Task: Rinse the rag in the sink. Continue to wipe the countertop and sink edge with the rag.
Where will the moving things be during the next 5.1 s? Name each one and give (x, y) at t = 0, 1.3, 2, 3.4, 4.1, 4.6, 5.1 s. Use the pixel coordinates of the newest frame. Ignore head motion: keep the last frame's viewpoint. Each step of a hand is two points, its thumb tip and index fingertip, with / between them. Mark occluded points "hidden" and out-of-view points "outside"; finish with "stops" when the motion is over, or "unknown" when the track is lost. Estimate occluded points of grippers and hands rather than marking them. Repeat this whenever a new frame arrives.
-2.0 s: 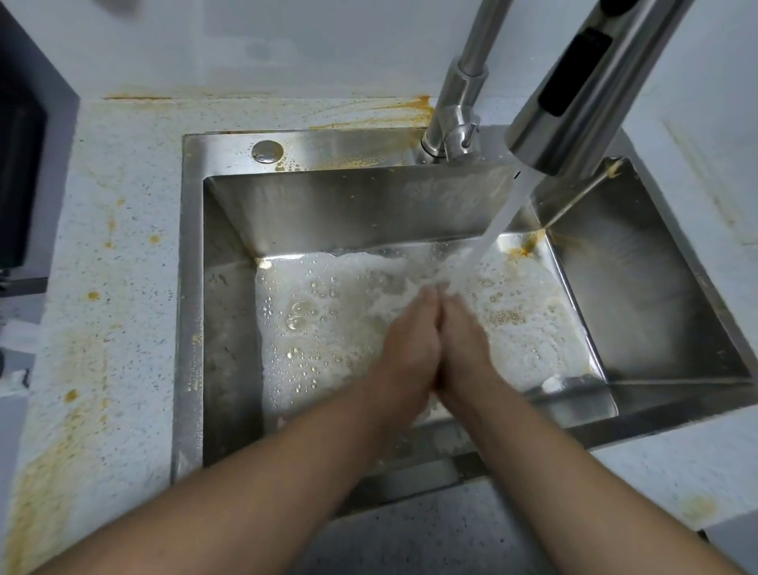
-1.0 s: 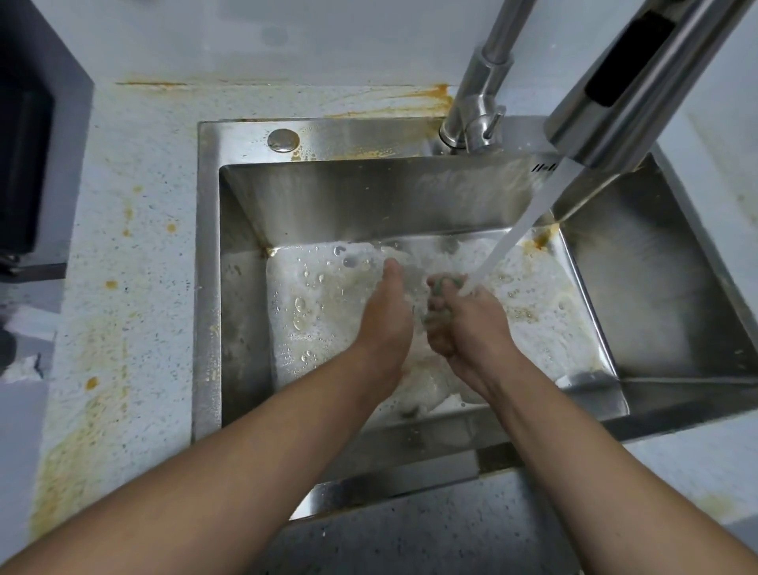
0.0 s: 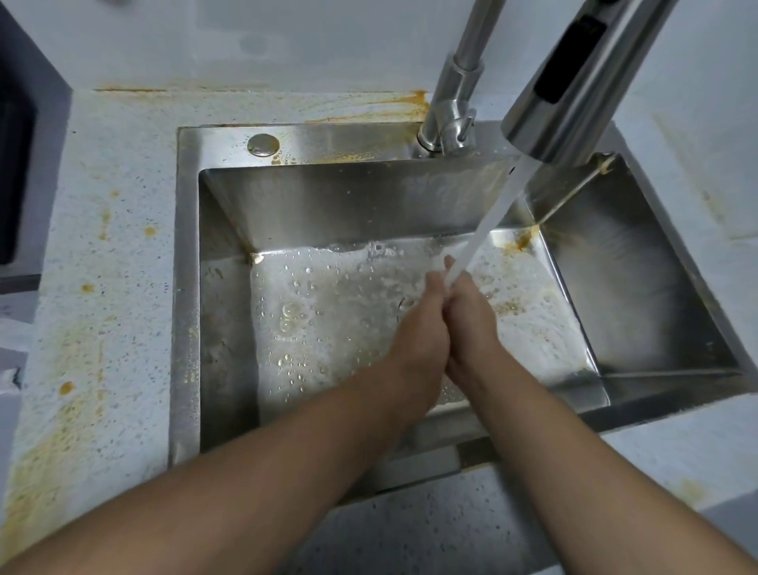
pink and green rag: hidden (436, 340) (425, 297) (352, 253) (235, 240) (207, 243) (245, 189)
left hand: (430, 262)/(445, 283) (466, 157)/(484, 143) (355, 252)/(368, 248) (225, 181)/(230, 175) (183, 145)/(169, 147) (147, 198)/(92, 232) (242, 118)/(248, 184)
right hand: (427, 264)/(409, 281) (456, 294)/(424, 307) (407, 280)/(391, 280) (402, 200)/(383, 244) (350, 219)/(336, 189) (294, 244)/(298, 283) (268, 171)/(254, 161)

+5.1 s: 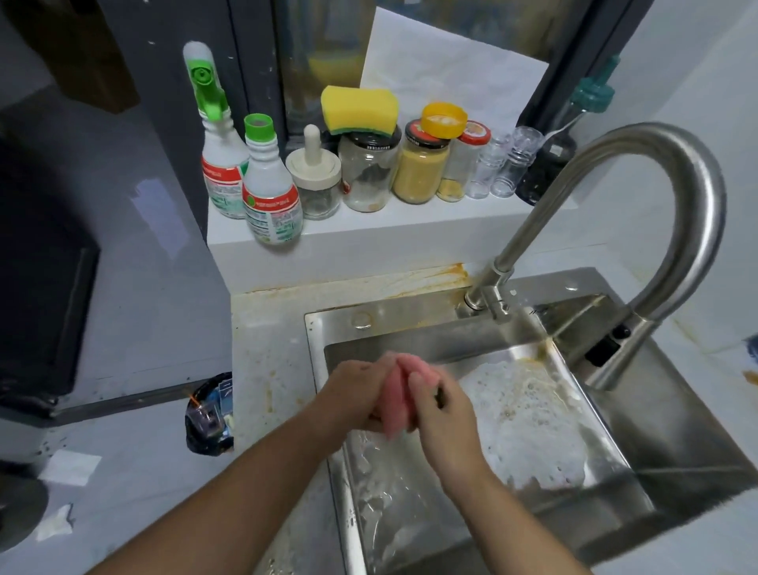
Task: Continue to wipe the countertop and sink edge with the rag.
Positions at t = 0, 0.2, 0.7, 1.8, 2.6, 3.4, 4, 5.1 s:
pink and green rag: (402, 391) (399, 378) (472, 272) (424, 303) (378, 288) (388, 301) (381, 288) (307, 295)
left hand: (397, 348)/(402, 387) (378, 322)/(391, 368) (337, 344)/(324, 328) (339, 346)/(326, 330) (338, 344)/(326, 330) (319, 339)/(315, 323) (258, 372)/(253, 372) (263, 376)/(236, 371)
right hand: (414, 377)/(404, 371) (403, 362)/(388, 353) (431, 281)/(443, 282) (436, 336)/(427, 318) (361, 321)/(368, 291) (380, 329)/(382, 296) (373, 308)/(380, 296) (312, 315)/(304, 301)

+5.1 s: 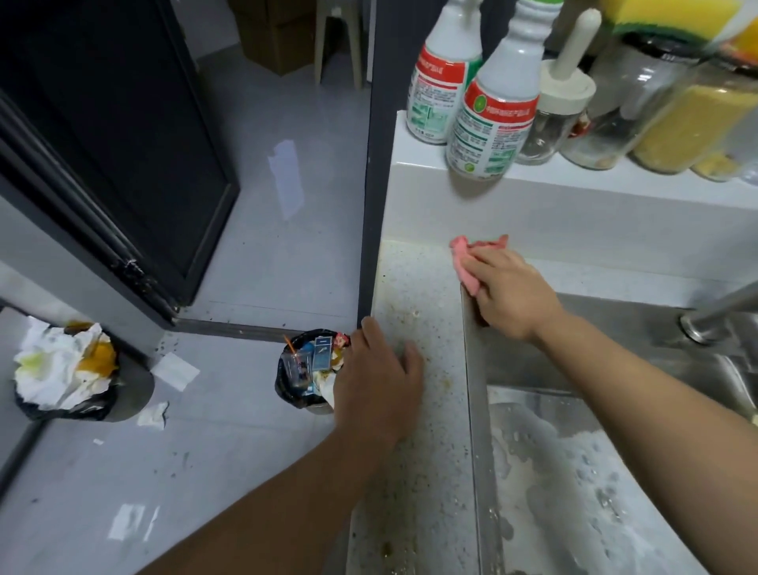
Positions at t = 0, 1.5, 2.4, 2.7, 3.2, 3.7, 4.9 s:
pink and green rag: (473, 260) (434, 323) (400, 385) (421, 311) (396, 436) outside (400, 522)
left hand: (410, 338)/(376, 323) (397, 418)/(359, 368) (369, 486)/(370, 454) (368, 506)/(384, 495) (356, 516)/(350, 495) outside outside
right hand: (476, 285)/(462, 268) (424, 366)/(421, 307) (389, 440)/(375, 372) (399, 341)/(392, 294) (393, 490)/(362, 427) outside outside/(375, 484)

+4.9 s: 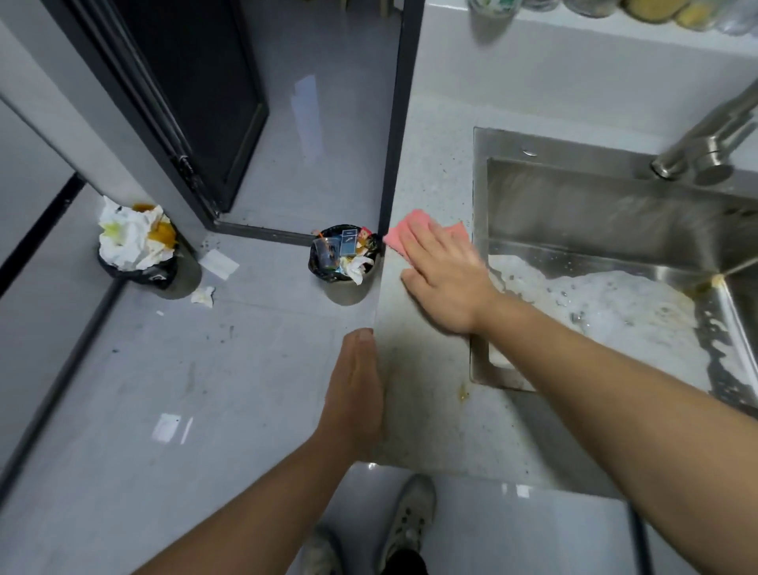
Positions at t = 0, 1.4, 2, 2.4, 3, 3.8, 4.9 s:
pink and green rag: (420, 234) (563, 403) (441, 424) (582, 408) (525, 401) (517, 389) (570, 395)
left hand: (363, 334)/(390, 339) (387, 333)/(387, 328) (363, 336)/(377, 339) (400, 325)/(406, 310) (461, 364)/(454, 337) stops
right hand: (408, 265)/(403, 219) (530, 429)/(542, 374) (413, 514)/(417, 414) (552, 431)/(560, 392) (489, 401)/(477, 386) (544, 377)/(546, 347) (574, 431)/(565, 409)

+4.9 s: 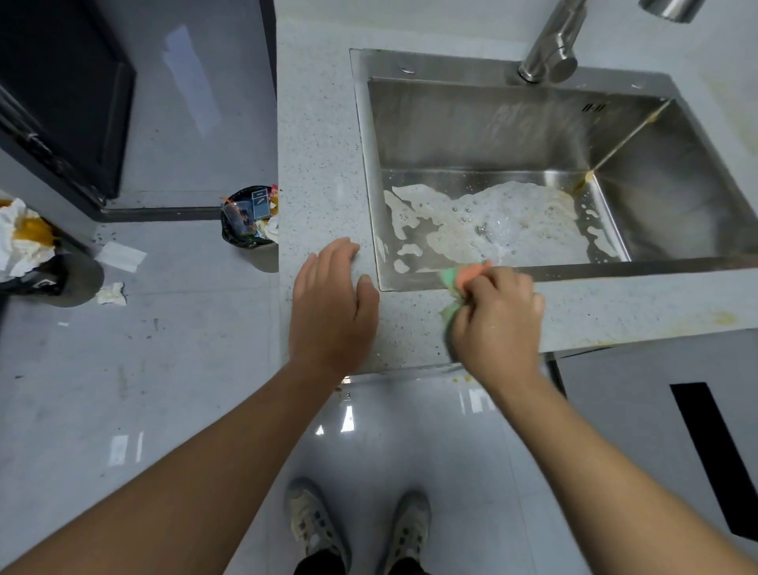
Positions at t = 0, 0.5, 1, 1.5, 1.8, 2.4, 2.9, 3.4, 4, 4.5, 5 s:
pink and green rag: (467, 285) (415, 300) (557, 285) (517, 294) (682, 283) (567, 280) (704, 272) outside outside outside outside
left hand: (357, 277)/(356, 250) (348, 270)/(350, 245) (423, 279)/(420, 262) (464, 278)/(463, 261) (526, 276)/(521, 255) (532, 263)/(516, 251) (674, 262)/(662, 245) (718, 255)/(700, 239) outside/(753, 241) outside/(754, 240) outside/(754, 240)
right hand: (472, 313)/(465, 299) (405, 354)/(410, 294) (536, 314)/(547, 268) (505, 339)/(502, 289) (654, 306)/(660, 278) (578, 319)/(561, 281) (697, 301)/(704, 262) outside outside outside outside

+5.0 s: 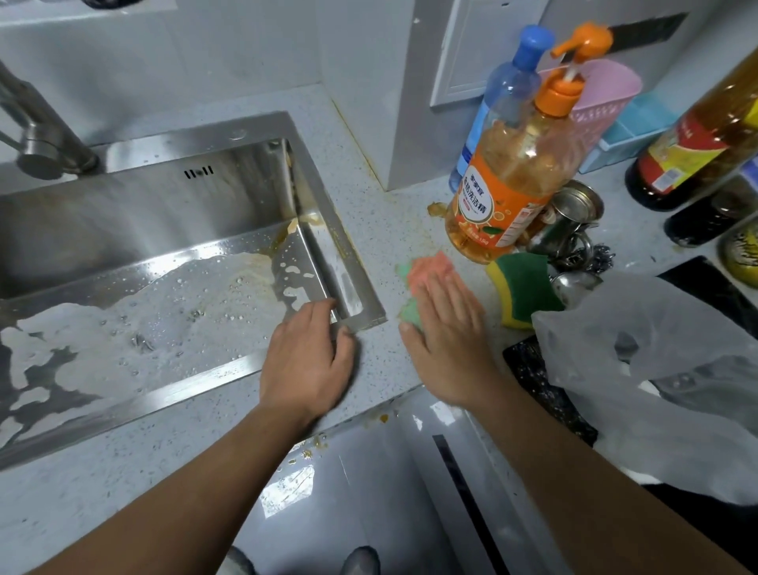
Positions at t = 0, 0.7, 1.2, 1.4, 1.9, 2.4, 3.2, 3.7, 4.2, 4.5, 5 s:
pink and green rag: (428, 279) (405, 210) (382, 226) (392, 196) (348, 212) (329, 201) (325, 130) (308, 87) (309, 92) (311, 98) (302, 83)
left hand: (343, 325)/(334, 303) (336, 325)/(335, 307) (336, 321)/(335, 299) (334, 320)/(332, 301) (335, 319)/(333, 301) (311, 296)/(314, 281) (243, 201)/(238, 189) (204, 151)/(185, 150) (217, 149)/(193, 139) (205, 123)/(183, 126) (202, 125)/(184, 128)
right hand: (403, 320)/(421, 271) (376, 238)/(403, 208) (363, 271)/(381, 226) (368, 225)/(384, 190) (343, 246)/(334, 208) (323, 235)/(316, 197) (300, 153)/(324, 123) (280, 108)/(305, 84) (280, 115)/(304, 85) (288, 124)/(311, 88) (278, 99)/(298, 78)

